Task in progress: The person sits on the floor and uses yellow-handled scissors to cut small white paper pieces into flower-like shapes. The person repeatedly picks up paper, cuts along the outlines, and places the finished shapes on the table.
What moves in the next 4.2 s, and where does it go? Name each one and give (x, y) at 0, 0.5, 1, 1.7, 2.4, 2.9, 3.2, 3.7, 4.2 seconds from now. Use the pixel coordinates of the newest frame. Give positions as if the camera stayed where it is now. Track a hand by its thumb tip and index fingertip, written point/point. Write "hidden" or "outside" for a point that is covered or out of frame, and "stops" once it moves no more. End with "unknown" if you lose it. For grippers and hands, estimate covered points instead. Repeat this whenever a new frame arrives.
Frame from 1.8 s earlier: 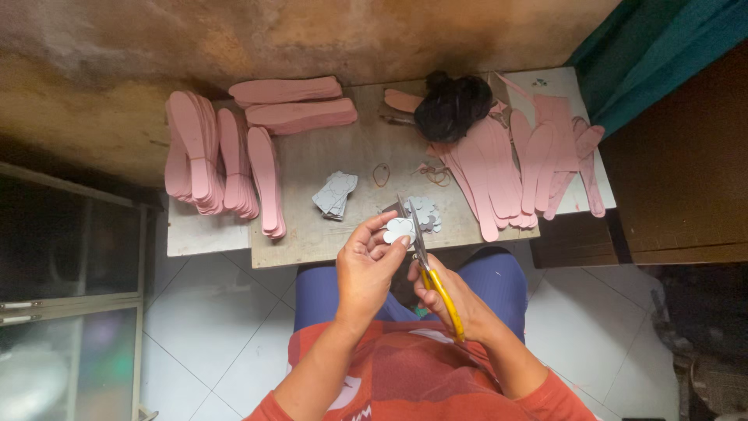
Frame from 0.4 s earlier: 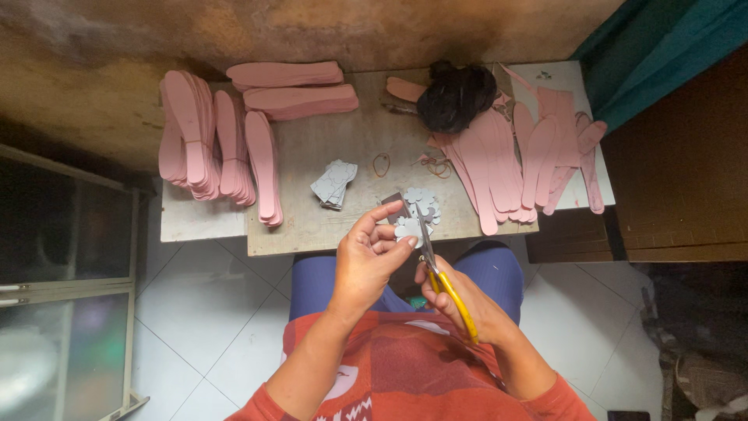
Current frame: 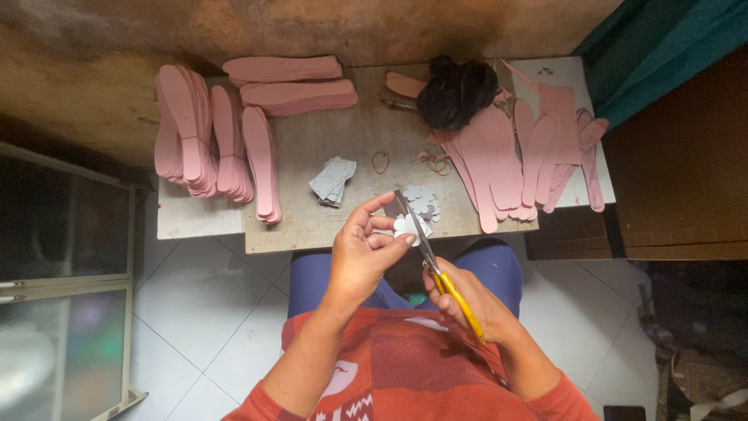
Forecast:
small paper flower cutout: (407, 229) (411, 234) (417, 237) (426, 244) (426, 249) (418, 248) (415, 247) stops
left hand: (408, 238)/(391, 196) (401, 234)/(387, 195) (414, 243)/(403, 221) (426, 249)/(424, 254) (428, 249)/(426, 243) (421, 248)/(418, 237) (415, 246)/(412, 233) (413, 240)/(404, 219) (417, 246)/(408, 222)
right hand: (441, 300)/(432, 290) (448, 305)/(438, 298) (460, 302)/(422, 284) (451, 299)/(420, 276) (448, 299)/(425, 247) (453, 300)/(422, 282) (454, 300)/(430, 293) (446, 296)/(427, 291) (454, 297)/(423, 288)

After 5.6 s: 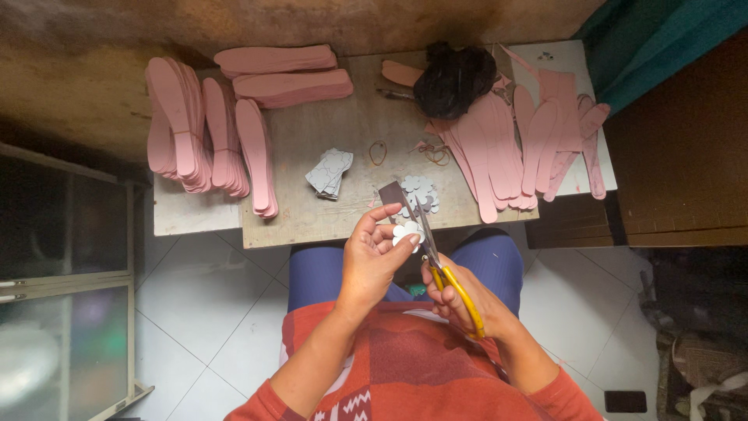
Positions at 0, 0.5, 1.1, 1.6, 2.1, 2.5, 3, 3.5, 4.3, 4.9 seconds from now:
small paper flower cutout: (407, 235) (402, 229) (405, 233) (407, 236) (406, 239) (413, 236) (420, 241) (424, 244) (428, 243) (424, 249)
left hand: (414, 240)/(398, 207) (403, 234)/(384, 202) (408, 239)/(389, 200) (409, 242)/(387, 196) (403, 242)/(379, 191) (412, 241)/(403, 218) (419, 244)/(416, 236) (425, 249)/(420, 243) (421, 239)/(419, 233) (421, 245)/(418, 234)
right hand: (448, 295)/(425, 281) (446, 297)/(436, 292) (450, 299)/(434, 291) (445, 299)/(432, 292) (449, 305)/(446, 297) (458, 296)/(417, 282) (459, 296)/(419, 279) (456, 295)/(421, 279) (450, 296)/(417, 268) (455, 299)/(417, 260)

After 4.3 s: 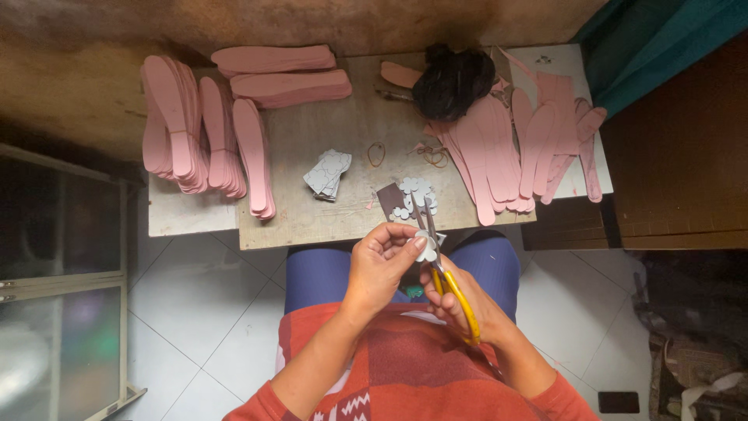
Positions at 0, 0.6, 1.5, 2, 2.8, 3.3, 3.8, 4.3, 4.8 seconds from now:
yellow-handled scissors: (438, 267) (440, 269) (437, 274) (451, 268) (444, 281) (431, 280) (431, 274) (437, 273) (439, 275)
small paper flower cutout: (427, 246) (423, 251) (412, 255) (398, 225) (398, 174) stops
white paper piece with flower outlines and brown back: (390, 199) (390, 199) (390, 199) (390, 199) (388, 197) (385, 193) (389, 218) (407, 234) (407, 236)
left hand: (419, 241)/(417, 235) (419, 248)/(416, 236) (408, 252)/(408, 239) (397, 223)/(394, 207) (393, 192)/(386, 173) (381, 195)/(376, 179) (386, 225)/(375, 208) (404, 245)/(392, 230) (405, 246)/(392, 228)
right hand: (448, 299)/(415, 271) (453, 302)/(415, 262) (452, 306)/(426, 288) (456, 292)/(442, 289) (436, 300)/(443, 305) (423, 299)/(423, 296) (423, 302)/(416, 281) (445, 300)/(419, 282) (448, 304)/(429, 295)

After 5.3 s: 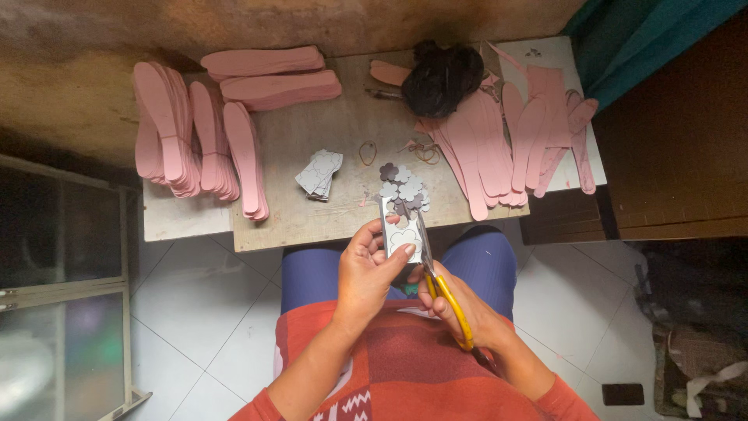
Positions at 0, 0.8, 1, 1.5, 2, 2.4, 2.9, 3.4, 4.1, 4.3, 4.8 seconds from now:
white paper piece with flower outlines and brown back: (402, 234) (400, 235) (400, 236) (408, 229) (410, 229) (409, 232) (410, 237) (414, 239) (420, 242) stops
left hand: (407, 249)/(396, 220) (404, 248)/(389, 213) (402, 249)/(389, 214) (415, 249)/(399, 218) (413, 249)/(397, 215) (406, 248)/(396, 216) (399, 243)/(396, 219) (407, 246)/(406, 224) (418, 253)/(412, 235) (427, 264)/(423, 249) (427, 261)/(420, 242)
right hand: (435, 305)/(412, 278) (437, 304)/(427, 295) (439, 305)/(433, 300) (438, 303)/(419, 280) (446, 304)/(422, 287) (443, 306)/(433, 297) (438, 310)/(441, 304) (442, 308)/(423, 295) (464, 305)/(417, 282) (463, 306)/(417, 277) (455, 308)/(416, 262)

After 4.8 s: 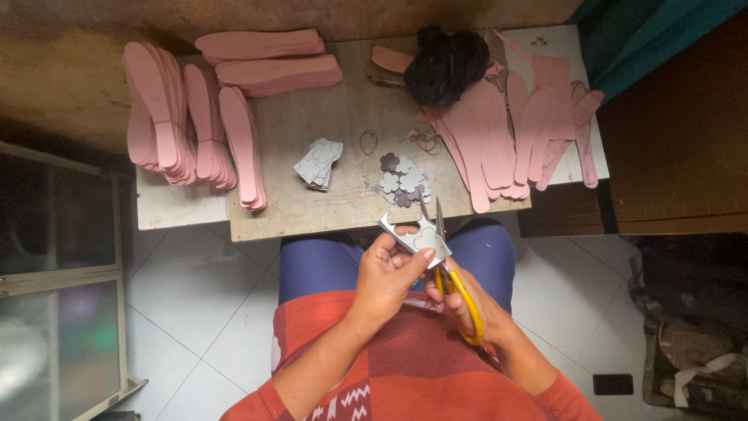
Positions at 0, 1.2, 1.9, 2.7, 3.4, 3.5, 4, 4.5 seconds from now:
white paper piece with flower outlines and brown back: (421, 240) (422, 241) (417, 237) (409, 229) stops
left hand: (427, 253)/(420, 234) (427, 249)/(429, 240) (418, 245)/(414, 225) (404, 233)/(398, 214) (419, 244)/(407, 216) (418, 244)/(406, 216) (410, 240)/(399, 212) (415, 238)/(401, 211)
right hand: (456, 301)/(416, 255) (457, 301)/(419, 246) (455, 302)/(419, 267) (451, 300)/(432, 291) (448, 298)/(420, 274) (450, 299)/(423, 277) (448, 301)/(434, 290) (445, 296)/(426, 281)

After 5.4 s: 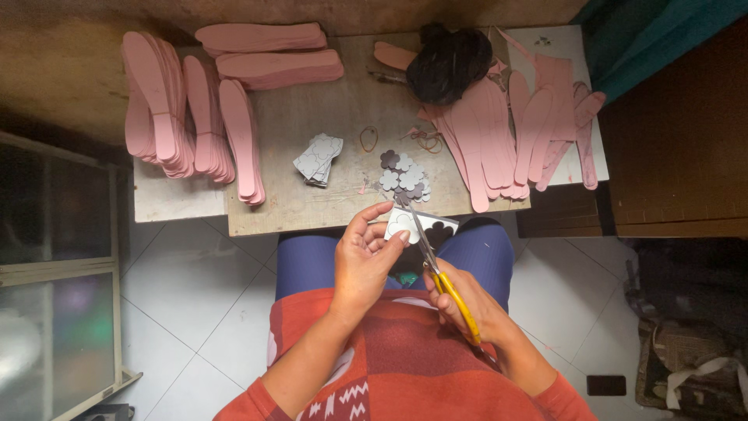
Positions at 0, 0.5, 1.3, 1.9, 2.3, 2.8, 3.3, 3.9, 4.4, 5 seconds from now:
white paper piece with flower outlines and brown back: (411, 227) (417, 231) (417, 229) (425, 234) (426, 240) (428, 238) (429, 237) (426, 239) stops
left hand: (404, 235)/(391, 204) (406, 237)/(399, 218) (404, 233)/(395, 212) (411, 239)/(407, 217) (410, 241)/(409, 228) (422, 247)/(410, 237) (428, 250)/(415, 243) (424, 248)/(420, 234) (415, 244)/(412, 226) (416, 243)/(410, 225)
right hand: (443, 300)/(432, 289) (439, 302)/(419, 280) (446, 303)/(430, 291) (460, 298)/(415, 275) (457, 302)/(421, 285) (459, 299)/(412, 253) (450, 302)/(417, 248) (452, 296)/(417, 242) (454, 295)/(419, 276) (454, 298)/(416, 265)

